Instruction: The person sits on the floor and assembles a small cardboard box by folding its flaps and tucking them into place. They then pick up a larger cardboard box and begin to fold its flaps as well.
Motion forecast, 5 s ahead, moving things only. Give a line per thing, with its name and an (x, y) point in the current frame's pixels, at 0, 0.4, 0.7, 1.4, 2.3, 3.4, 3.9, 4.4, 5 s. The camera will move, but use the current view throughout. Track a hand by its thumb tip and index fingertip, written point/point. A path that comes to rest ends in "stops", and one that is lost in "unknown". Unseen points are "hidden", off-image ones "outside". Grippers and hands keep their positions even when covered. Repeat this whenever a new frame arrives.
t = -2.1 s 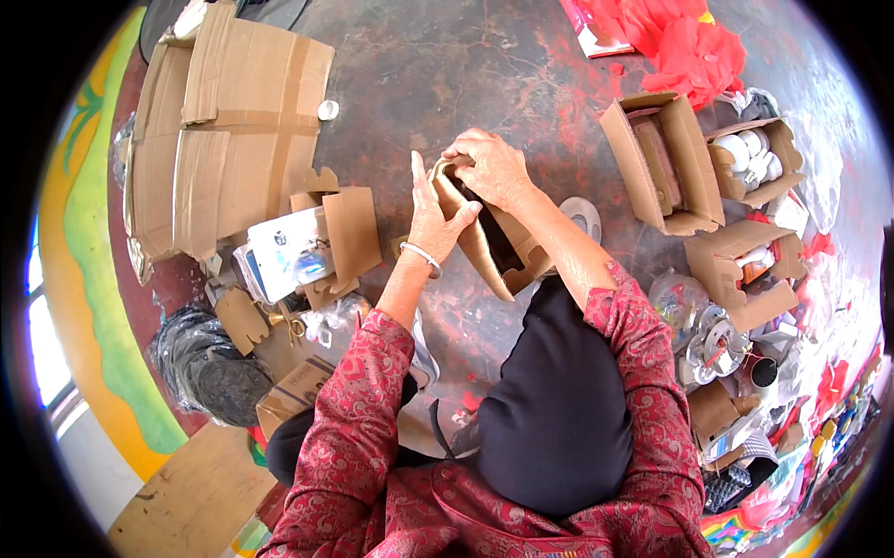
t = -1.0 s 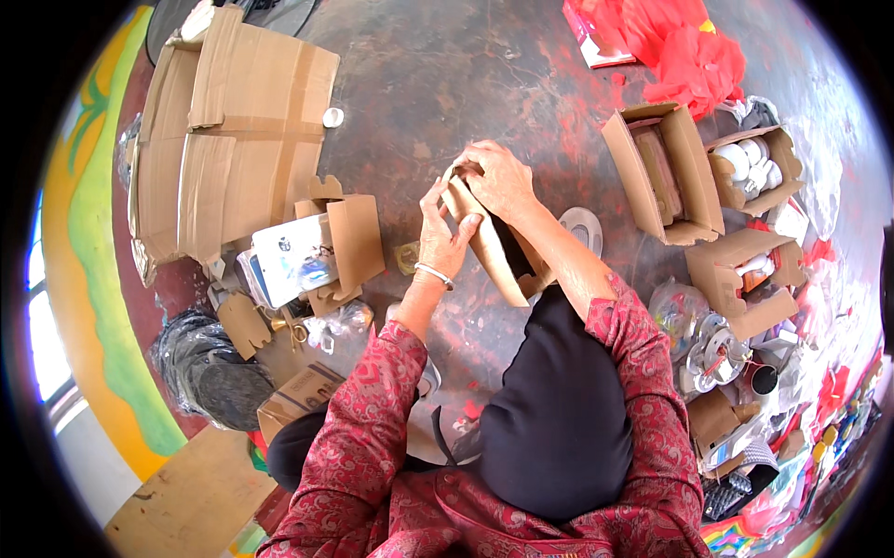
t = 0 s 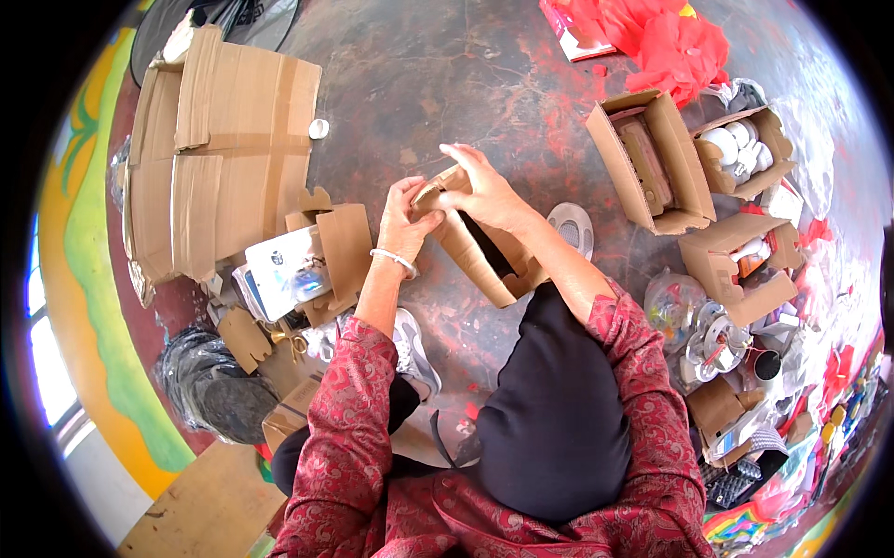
left hand: (442, 213)/(422, 178) (428, 205)/(428, 183) (428, 204)/(430, 189) (426, 203)/(423, 193) (430, 203)/(425, 189) (427, 208)/(441, 182) (429, 212)/(440, 179) (429, 211)/(437, 186) (430, 216)/(432, 185)
right hand: (448, 197)/(446, 150) (449, 189)/(447, 171) (442, 190)/(445, 179) (449, 187)/(451, 161) (457, 195)/(450, 188) (537, 278)/(534, 260) (527, 280)/(534, 261) (525, 273)/(535, 259) (508, 275)/(524, 231)

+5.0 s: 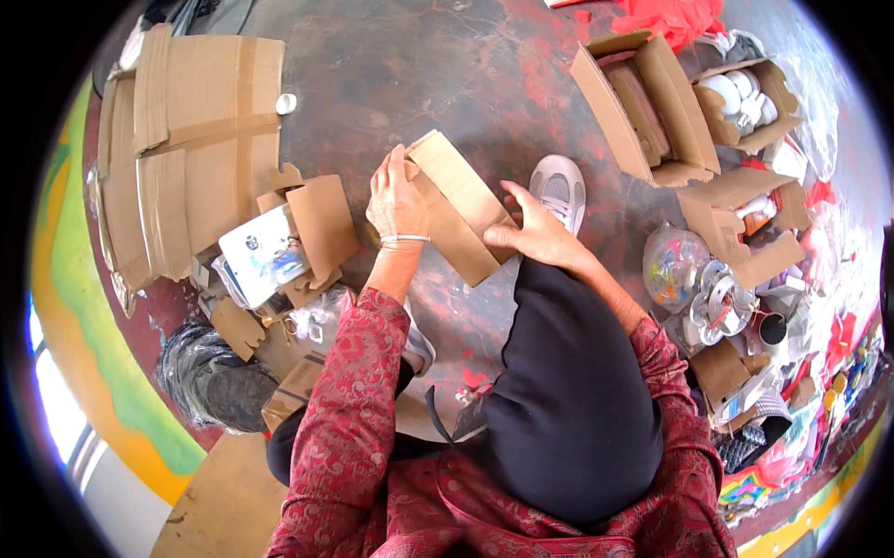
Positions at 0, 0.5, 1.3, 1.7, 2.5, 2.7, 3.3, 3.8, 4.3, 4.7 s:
small empty cardboard box: (455, 208) (430, 222) (420, 220) (419, 222) (412, 235) (412, 228) (384, 229) (413, 212) (451, 186) (471, 193)
left hand: (403, 180)/(402, 147) (379, 209)/(377, 171) (399, 236)/(354, 212) (399, 211)/(361, 206) (419, 206)/(358, 189) (366, 219)/(343, 202) (311, 238)/(337, 186) (337, 220)/(364, 179) (370, 181)/(403, 160) (396, 177)/(413, 147)
right hand: (492, 237)/(507, 188) (458, 244)/(426, 202) (454, 236)/(432, 193) (451, 238)/(424, 197) (440, 262)/(412, 231) (456, 197)/(450, 179) (422, 221)/(429, 149) (474, 178)/(463, 125) (512, 159)/(497, 148) (506, 161)/(500, 145)

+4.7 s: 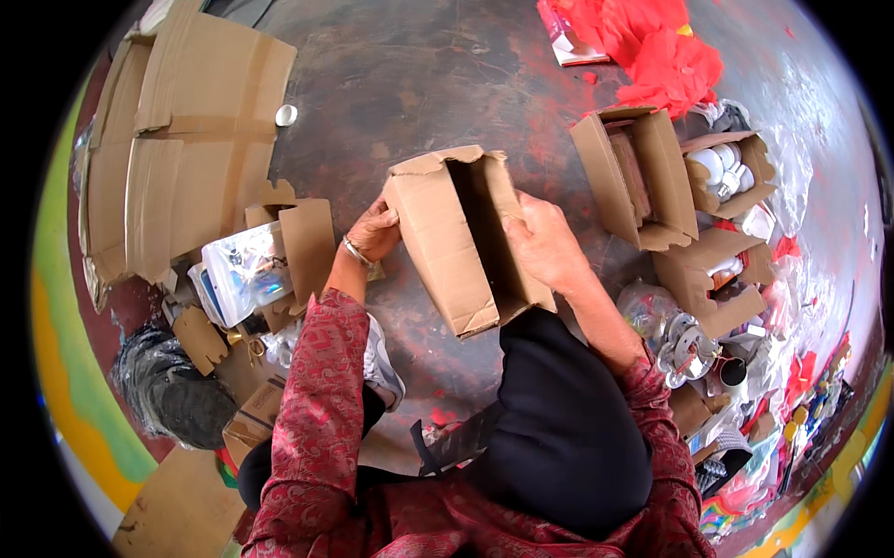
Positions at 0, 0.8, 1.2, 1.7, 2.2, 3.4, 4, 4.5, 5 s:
small empty cardboard box: (468, 240) (453, 228) (451, 231) (443, 230) (444, 234) (441, 244) (446, 232) (455, 238) (445, 247)
left hand: (395, 214)/(412, 185) (409, 214)/(409, 190) (448, 230)/(388, 188) (400, 240)/(386, 225) (399, 200)/(379, 182) (411, 199)/(388, 185) (388, 233)/(385, 221) (404, 232)/(368, 190) (384, 213)/(376, 195)
right hand: (511, 217)/(505, 199) (476, 196)/(469, 186) (467, 197)/(469, 196) (468, 200)/(464, 194) (460, 201)/(459, 201) (475, 210)/(476, 209) (479, 244)/(483, 189) (535, 230)/(520, 197) (508, 233)/(508, 206)

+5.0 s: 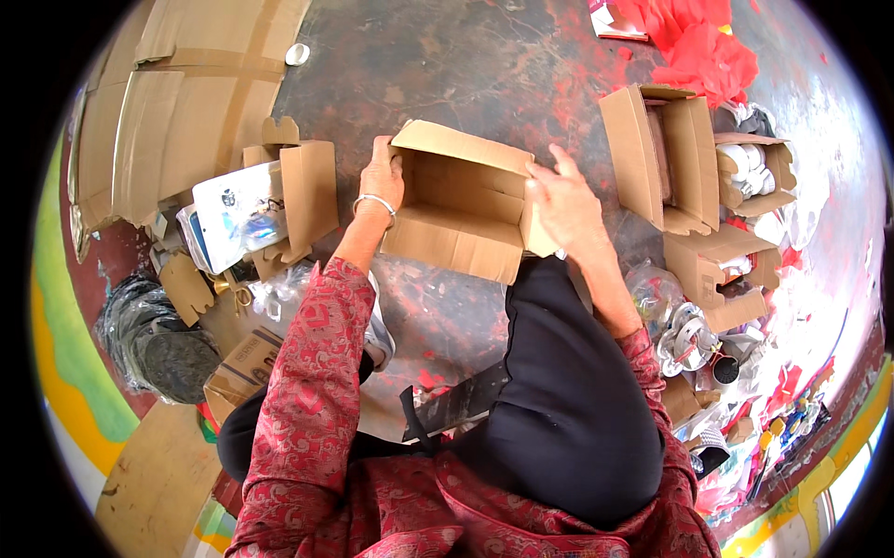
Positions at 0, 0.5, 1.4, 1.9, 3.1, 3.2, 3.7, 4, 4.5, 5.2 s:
small empty cardboard box: (460, 199) (469, 181) (494, 161) (501, 166) (487, 175) (487, 176) (499, 161) stops
left hand: (396, 158)/(390, 139) (394, 140)/(387, 121) (422, 148)/(422, 107) (417, 149)/(420, 126) (423, 140)/(419, 136) (425, 140)/(420, 136) (408, 151)/(353, 116) (271, 208)/(288, 244) (256, 334)/(341, 272) unknown
right hand: (529, 193)/(532, 165) (553, 161)/(545, 137) (551, 108)/(539, 100) (548, 110)/(543, 108) (519, 112)/(525, 118) (522, 112)/(526, 118) (572, 86)/(569, 72) (612, 143)/(610, 152) unknown

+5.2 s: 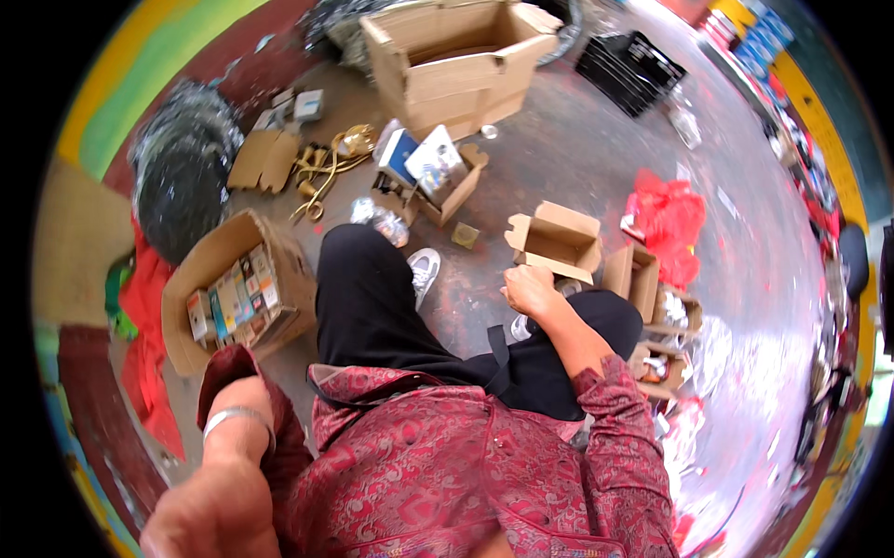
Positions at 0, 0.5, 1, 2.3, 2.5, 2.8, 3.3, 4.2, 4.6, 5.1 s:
large cardboard box of colorful packages: (237, 294) (237, 294) (237, 294) (237, 294) (237, 294) (237, 294) (237, 294) (237, 294) (220, 306) (224, 307)
right hand: (502, 293)/(515, 288) (507, 285)/(501, 279) (494, 272)/(490, 257) (490, 240)/(490, 240) (499, 231)/(503, 226) (512, 176)/(521, 171) (497, 215)/(499, 210) (538, 257)/(544, 253) (528, 268)/(537, 262) (520, 283)/(525, 276)

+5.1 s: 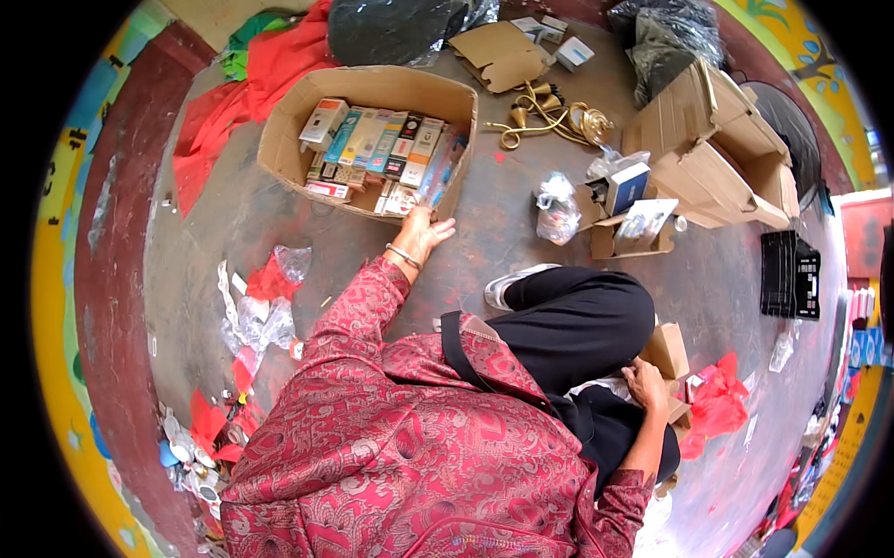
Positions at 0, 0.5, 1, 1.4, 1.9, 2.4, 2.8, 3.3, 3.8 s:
large cardboard box of colorful packages: (370, 145) (353, 183) (398, 199) (398, 199) hidden hidden hidden hidden hidden
left hand: (428, 206)/(432, 205) (360, 278)/(373, 279) (400, 277)/(395, 282) (574, 211)/(562, 216) (661, 318)/(659, 317) (692, 379)/(691, 382) (695, 385)/(691, 384) (674, 355)/(664, 351) (659, 358)/(657, 358)
right hand: (625, 369)/(629, 365) (626, 364)/(633, 366) (623, 362)/(619, 362) (566, 375)/(563, 371) (671, 350)/(668, 341) (685, 349)/(685, 364) (696, 359)/(702, 382) (686, 385)/(677, 385) (559, 502)/(553, 495)

